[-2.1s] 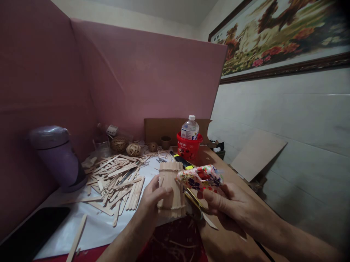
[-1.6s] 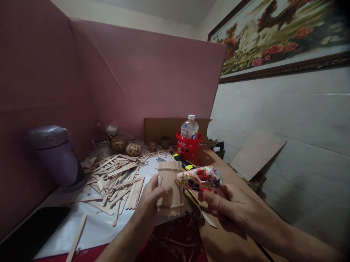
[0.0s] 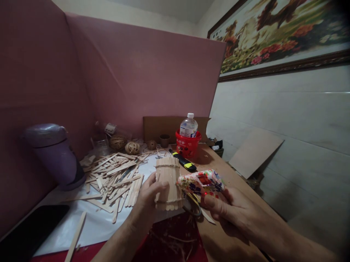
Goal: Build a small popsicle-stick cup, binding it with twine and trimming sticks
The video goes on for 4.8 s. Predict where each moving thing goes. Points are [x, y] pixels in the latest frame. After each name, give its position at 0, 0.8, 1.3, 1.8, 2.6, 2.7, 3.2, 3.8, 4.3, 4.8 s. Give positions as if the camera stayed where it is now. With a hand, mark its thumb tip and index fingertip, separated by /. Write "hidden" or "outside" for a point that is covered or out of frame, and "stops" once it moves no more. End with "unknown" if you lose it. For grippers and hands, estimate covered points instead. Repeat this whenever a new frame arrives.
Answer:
popsicle-stick cup with twine: [168, 183] [168, 183] [168, 182] [167, 182] [167, 181] [168, 181] [166, 179] [145, 169] stops
floral hot glue gun: [204, 183] [203, 185] [204, 185] [204, 185] [207, 180] [208, 180] [219, 178] [221, 182] [225, 186] [225, 186]
left hand: [172, 180]/[173, 169] [170, 180]/[172, 170] [169, 180]/[171, 170] [168, 180]/[171, 170] [164, 179]/[170, 171] [166, 179]/[175, 174] [162, 176]/[170, 172] [143, 168]/[148, 160] [139, 165]/[142, 158] [142, 166]/[146, 158]
right hand: [201, 196]/[212, 208] [201, 199]/[213, 211] [201, 198]/[214, 211] [202, 198]/[215, 213] [206, 191]/[216, 213] [212, 188]/[216, 210] [224, 181]/[218, 170] [190, 168]/[189, 172] [164, 177]/[162, 176] [163, 167]/[160, 168]

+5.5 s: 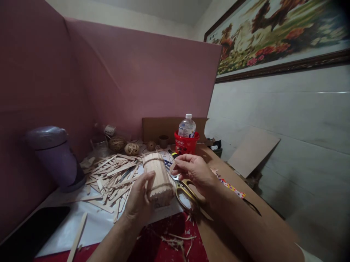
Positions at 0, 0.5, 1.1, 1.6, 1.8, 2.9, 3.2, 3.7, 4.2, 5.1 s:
popsicle-stick cup with twine: [158, 178] [160, 179] [164, 180] [164, 180] [164, 179] [162, 180] [162, 180] [163, 180] [165, 182] [167, 184]
small trimmed stick piece: [172, 167] [174, 171] [173, 179] [172, 175] [174, 177] [168, 177] [168, 177] [167, 177] [168, 177] [170, 178]
left hand: [157, 173]/[162, 168] [160, 174]/[164, 169] [163, 177]/[165, 166] [164, 177]/[166, 169] [165, 176]/[165, 169] [165, 177]/[162, 168] [164, 177]/[163, 169] [164, 177]/[164, 167] [165, 179]/[167, 169] [169, 180]/[171, 171]
right hand: [174, 159]/[176, 162] [178, 173]/[178, 174] [183, 189]/[176, 185] [177, 181]/[179, 181] [178, 179]/[179, 176] [174, 180]/[177, 189] [174, 180]/[175, 187] [180, 179]/[179, 183] [178, 181]/[168, 175] [178, 183]/[169, 176]

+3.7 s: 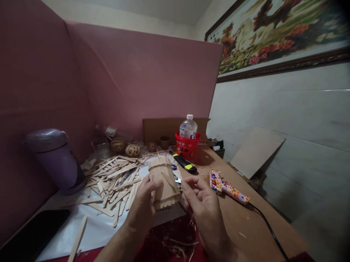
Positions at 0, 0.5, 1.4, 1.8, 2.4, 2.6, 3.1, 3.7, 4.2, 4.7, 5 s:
small trimmed stick piece: [168, 180] [169, 181] [171, 181] [170, 181] [163, 176] [161, 174] [156, 177] [157, 177] [157, 176] [158, 178] [167, 178]
left hand: [164, 180]/[165, 169] [166, 182]/[168, 171] [170, 184]/[171, 173] [171, 184]/[170, 173] [162, 179]/[168, 170] [159, 178]/[166, 169] [167, 178]/[162, 180] [168, 178]/[162, 184] [165, 176]/[164, 171] stops
right hand: [181, 183]/[180, 186] [179, 185]/[168, 178] [179, 186]/[170, 179] [179, 187]/[169, 180] [182, 161]/[175, 161] [167, 185]/[170, 166] [168, 203]/[173, 171] [169, 200]/[176, 171] [169, 201]/[176, 172] [169, 203]/[175, 175] [169, 198]/[176, 172]

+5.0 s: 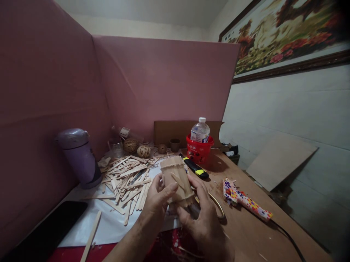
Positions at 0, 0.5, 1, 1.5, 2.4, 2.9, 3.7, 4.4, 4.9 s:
popsicle-stick cup with twine: [177, 182] [174, 185] [174, 184] [174, 184] [172, 186] [173, 186] [176, 189] [179, 189] [180, 190]
small trimmed stick piece: [178, 182] [177, 188] [178, 187] [177, 187] [178, 187] [177, 188] [180, 191] stops
left hand: [177, 181]/[174, 172] [172, 178]/[172, 169] [174, 178]/[171, 170] [174, 178]/[171, 170] [177, 180]/[176, 173] [177, 179]/[178, 173] [180, 184]/[178, 175] [179, 185]/[182, 177] [184, 188]/[183, 179]
right hand: [179, 202]/[187, 176] [179, 204]/[185, 179] [178, 206]/[185, 180] [179, 207]/[185, 180] [180, 206]/[180, 189] [189, 201]/[184, 192] [189, 193]/[187, 198] [190, 195]/[190, 192] [187, 193]/[192, 194]

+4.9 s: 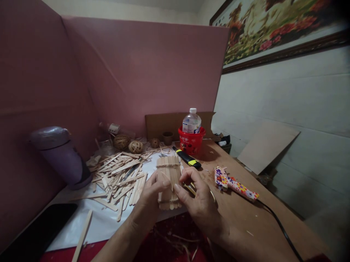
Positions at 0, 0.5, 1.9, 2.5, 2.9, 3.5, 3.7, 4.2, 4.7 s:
popsicle-stick cup with twine: [170, 183] [169, 183] [169, 183] [169, 183] [171, 180] [168, 180] [168, 180] [167, 181] [164, 177]
small trimmed stick piece: [171, 182] [171, 183] [170, 183] [171, 183] [171, 178] [171, 175] [170, 174] [169, 173] [167, 173]
left hand: [173, 180]/[173, 171] [173, 179]/[173, 171] [172, 179]/[173, 173] [171, 179]/[173, 171] [170, 184]/[173, 169] [171, 185]/[170, 171] [170, 183]/[170, 172] [169, 181]/[169, 169] [172, 180]/[163, 164]
right hand: [178, 185]/[182, 185] [179, 184]/[182, 185] [178, 185]/[182, 184] [177, 185]/[182, 183] [183, 176]/[182, 179] [180, 181]/[181, 187] [186, 174]/[186, 178] [195, 167]/[190, 168] [165, 195]/[170, 171]

